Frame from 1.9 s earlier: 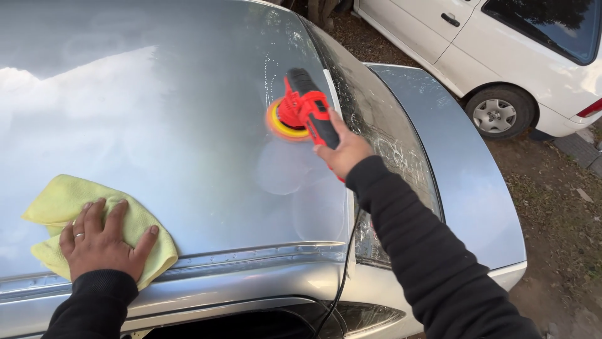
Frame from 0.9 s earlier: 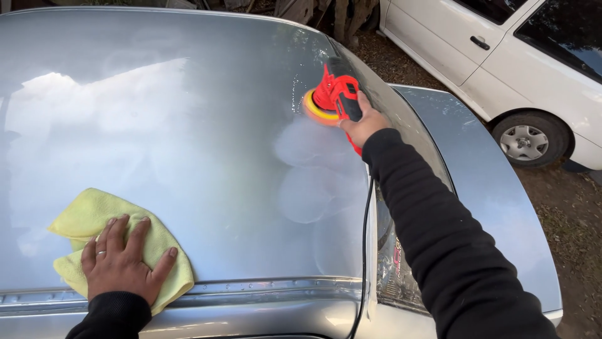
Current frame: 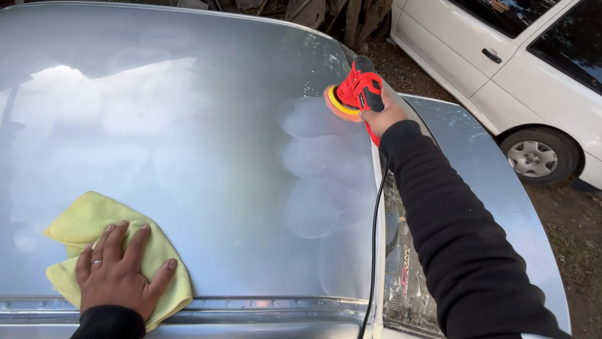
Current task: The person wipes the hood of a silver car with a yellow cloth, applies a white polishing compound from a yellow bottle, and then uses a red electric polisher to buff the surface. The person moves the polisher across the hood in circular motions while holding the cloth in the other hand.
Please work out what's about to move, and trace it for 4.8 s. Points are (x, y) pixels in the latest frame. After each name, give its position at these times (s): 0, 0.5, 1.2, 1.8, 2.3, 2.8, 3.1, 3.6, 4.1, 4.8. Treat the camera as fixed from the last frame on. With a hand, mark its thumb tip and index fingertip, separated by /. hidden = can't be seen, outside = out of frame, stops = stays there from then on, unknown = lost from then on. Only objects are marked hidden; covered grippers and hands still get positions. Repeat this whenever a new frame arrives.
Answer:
red and black electric polisher: (361, 92) (321, 64) (360, 110) (295, 125) (311, 242) (361, 270) (352, 278) (341, 294) (329, 291) (329, 300)
left hand: (171, 262)/(142, 228) (169, 264)/(142, 229) (169, 264)/(139, 233) (163, 266)/(131, 235) (163, 263)/(133, 231) (187, 268)/(148, 228) (358, 251)/(325, 198) (337, 240)/(313, 202) (326, 248)/(310, 209) (327, 255)/(312, 214)
right hand: (361, 113)/(386, 89) (324, 86)/(346, 54) (364, 137)/(382, 99) (317, 167)/(329, 113) (340, 305)/(345, 231) outside/(399, 273) outside/(378, 274) outside/(364, 329) outside outside

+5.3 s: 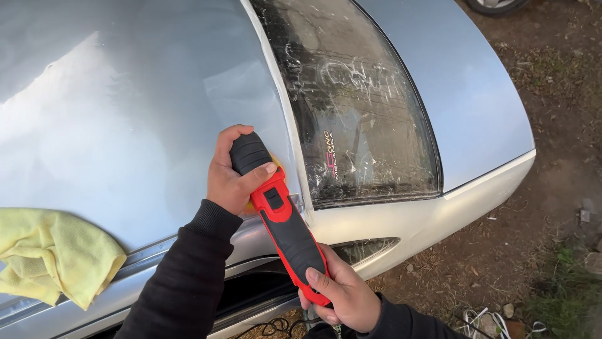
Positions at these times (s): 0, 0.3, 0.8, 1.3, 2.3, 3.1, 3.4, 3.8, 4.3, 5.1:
red and black electric polisher: (278, 209) (289, 205) (291, 193) (288, 163) (180, 160) (255, 126) (278, 113) (285, 87) (234, 74) (177, 65)
left hand: (271, 168)/(252, 131) (285, 166)/(269, 130) (286, 154)/(272, 119) (284, 122)/(271, 91) (166, 117)/(149, 84) (253, 82)/(242, 52) (280, 72)/(271, 44) (286, 46)/(277, 20) (233, 28)/(225, 2) (170, 21)/outside
right hand: (311, 268)/(297, 241) (317, 267)/(303, 243) (316, 254)/(300, 241) (311, 217)/(296, 212) (204, 218)/(202, 212) (273, 178)/(262, 181) (295, 164)/(283, 170) (302, 131)/(291, 142) (252, 114)/(244, 127) (193, 109)/(197, 98)

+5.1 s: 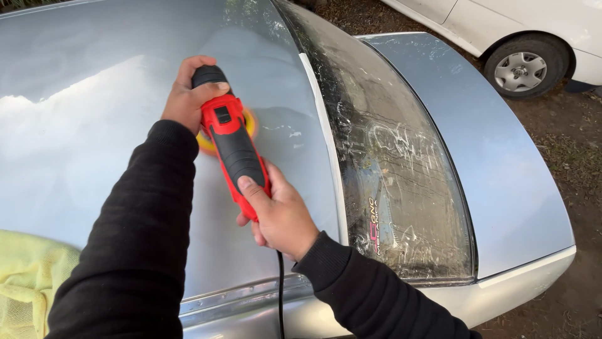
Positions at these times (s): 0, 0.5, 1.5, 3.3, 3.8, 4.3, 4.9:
red and black electric polisher: (227, 132) (317, 118) (251, 98) (266, 54) (226, 44) (278, 45) (295, 66)
left hand: (222, 88)/(212, 65) (319, 81)/(308, 59) (251, 65)/(242, 42) (95, 313)/(87, 298) (138, 262)/(129, 235) (75, 298)/(68, 273) (142, 329)/(95, 297)
right hand: (244, 182)/(244, 165) (319, 166)/(346, 128) (255, 145)/(275, 97) (283, 92)/(294, 56) (243, 80)/(257, 43) (292, 78)/(307, 45) (311, 95)/(327, 62)

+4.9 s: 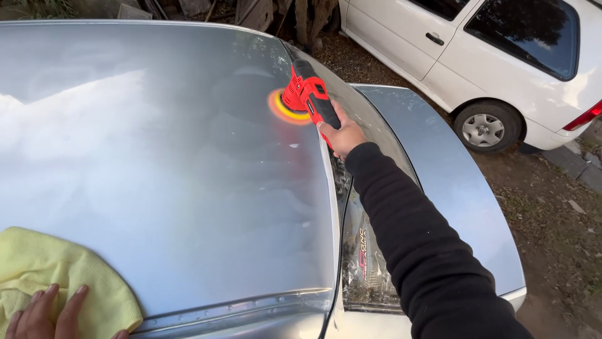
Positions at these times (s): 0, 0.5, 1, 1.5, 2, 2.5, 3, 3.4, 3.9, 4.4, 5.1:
red and black electric polisher: (308, 97) (313, 103) (315, 126) (319, 152) (325, 187) (318, 184) (323, 150) (325, 196) (342, 268) (297, 305) (301, 301)
left hand: (124, 326)/(81, 288) (119, 324)/(75, 281) (107, 330)/(62, 285) outside/(50, 293) (134, 323)/(70, 287) (328, 168)/(304, 126) (327, 131)/(304, 95) (328, 176)/(290, 133) (353, 251)/(304, 196) (305, 288)/(255, 223) (305, 275)/(262, 209)
right hand: (319, 124)/(335, 98) (327, 138)/(343, 109) (328, 163)/(343, 131) (335, 198)/(351, 160) (346, 241)/(362, 196) (332, 234)/(347, 188) (330, 189)/(344, 155) (339, 248)/(350, 201) (362, 334)/(370, 276) outside/(336, 306) outside/(319, 327)

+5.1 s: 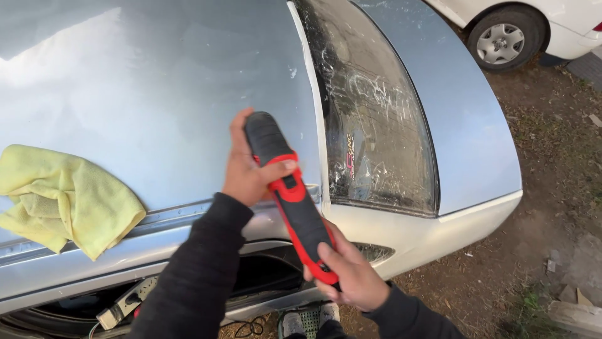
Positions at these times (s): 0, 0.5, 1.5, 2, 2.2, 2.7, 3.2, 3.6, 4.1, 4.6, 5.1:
red and black electric polisher: (290, 190) (313, 148) (321, 130) (233, 119) (206, 119) (314, 96) (230, 77) (252, 63) (301, 46) (218, 28) (312, 28)
left hand: (291, 163)/(253, 109) (319, 123)/(283, 75) (328, 104)/(304, 57) (232, 90)/(210, 45) (204, 92)/(181, 48) (322, 67)/(306, 26) (224, 52)/(205, 14) (248, 34)/outside (305, 18)/outside (212, 1)/outside outside
right hand: (319, 252)/(309, 220) (352, 200)/(332, 188) (341, 174)/(325, 182) (258, 159)/(248, 167) (230, 161)/(224, 170) (330, 128)/(313, 142) (253, 104)/(243, 122) (265, 91)/(255, 104) (320, 66)/(305, 87) (238, 54)/(234, 65) (318, 49)/(328, 37)

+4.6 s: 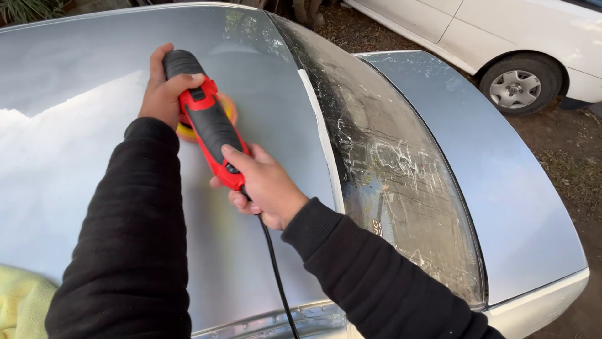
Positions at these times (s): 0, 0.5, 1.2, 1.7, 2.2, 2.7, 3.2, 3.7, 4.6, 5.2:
red and black electric polisher: (203, 110) (317, 92) (212, 76) (302, 83) (337, 186) (371, 326) (339, 268) (296, 128) (262, 169) (260, 281)
left hand: (195, 77)/(174, 44) (316, 57)/(293, 27) (205, 45)/(177, 25) (302, 53)/(274, 27) (337, 151)/(300, 102) (381, 317)/(328, 243) (347, 286)/(278, 206) outside outside outside
right hand: (228, 147)/(225, 154) (329, 122)/(337, 102) (232, 109)/(243, 87) (320, 119)/(327, 102) (374, 245)/(367, 209) outside/(393, 327) (340, 298)/(367, 221) (306, 151)/(324, 92) (283, 207)/(280, 130) (296, 328)/(286, 233)

